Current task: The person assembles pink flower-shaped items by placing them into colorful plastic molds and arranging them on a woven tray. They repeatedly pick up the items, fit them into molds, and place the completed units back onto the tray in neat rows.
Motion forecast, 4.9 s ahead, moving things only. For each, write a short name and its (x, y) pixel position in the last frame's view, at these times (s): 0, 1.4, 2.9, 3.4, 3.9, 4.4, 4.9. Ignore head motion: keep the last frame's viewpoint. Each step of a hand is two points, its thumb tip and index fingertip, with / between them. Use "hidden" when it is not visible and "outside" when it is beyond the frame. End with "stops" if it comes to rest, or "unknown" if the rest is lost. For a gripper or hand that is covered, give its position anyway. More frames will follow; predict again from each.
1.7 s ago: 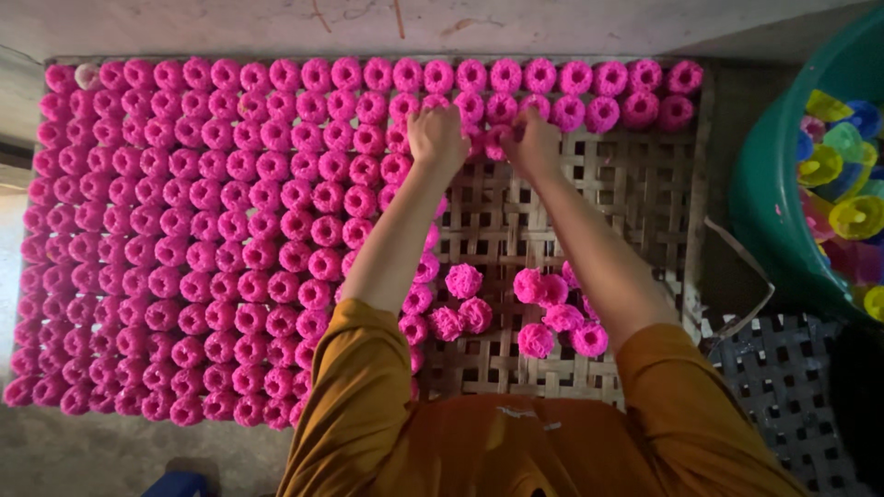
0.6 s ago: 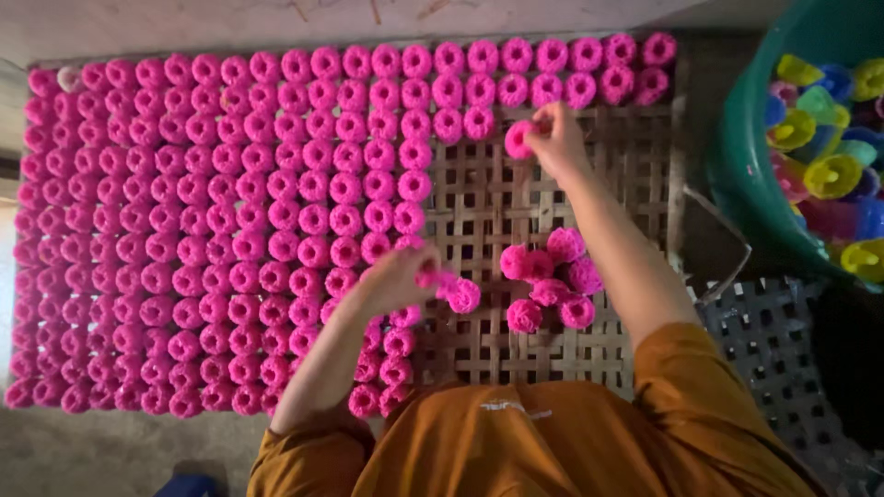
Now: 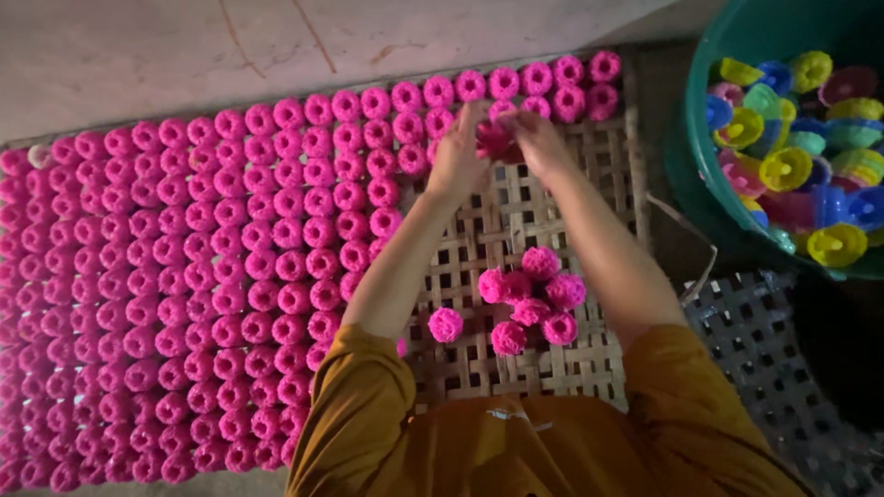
pink flower-shaped cake: (503, 135) hidden (528, 93) stops
pink flower-shaped cake: (485, 139) (497, 99) stops
pink flower-shaped cake: (495, 286) (495, 286) (495, 286) (495, 286) (531, 227) (448, 147) (440, 142)
pink flower-shaped cake: (517, 287) (554, 140) (558, 90) stops
pink flower-shaped cake: (530, 312) (530, 312) (530, 312) (530, 312) (530, 312) (544, 235) (492, 144)
pink flower-shaped cake: (540, 264) (612, 119) (590, 82) stops
pink flower-shaped cake: (565, 291) (565, 291) (666, 63) (632, 76) (625, 73) (618, 69) (618, 69)
left hand: (493, 147)/(484, 107) (541, 148)/(537, 126) (545, 202)/(545, 178) (533, 208)/(536, 190) (528, 245)/(524, 228) (440, 153)/(435, 137) (437, 143)/(432, 133)
right hand: (515, 122)/(507, 116) (610, 106)/(630, 84) (638, 68)/(658, 51) (622, 43)/(640, 32) (575, 82)/(577, 72) (544, 242)/(535, 233) (499, 151)/(501, 129)

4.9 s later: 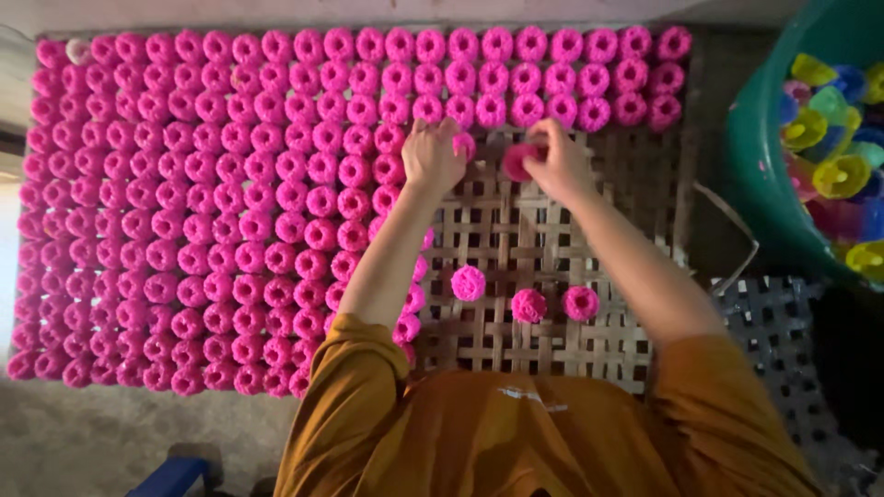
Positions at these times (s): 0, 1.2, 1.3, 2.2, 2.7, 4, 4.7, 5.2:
pink flower-shaped cake: (468, 283) (510, 204) (530, 159) (521, 125) (532, 108) hidden hidden hidden
pink flower-shaped cake: (461, 145) (461, 125) (461, 125) (461, 125) (461, 125) hidden hidden hidden
pink flower-shaped cake: (519, 162) (493, 123) (493, 123) (493, 123) (493, 123) hidden hidden hidden
pink flower-shaped cake: (529, 305) (562, 217) (561, 172) (549, 128) (556, 111) hidden hidden hidden
pink flower-shaped cake: (580, 302) (580, 302) (580, 302) (580, 302) (573, 230) hidden hidden hidden
left hand: (458, 141)/(453, 130) (510, 213)/(497, 186) (527, 170)/(521, 131) (514, 116)/(511, 116) (428, 191)/(430, 184) (746, 439)/(752, 392) unknown
right hand: (525, 159)/(530, 135) (568, 220)/(574, 200) (570, 161)/(581, 143) (565, 123)/(570, 106) (577, 232)/(582, 222) outside unknown

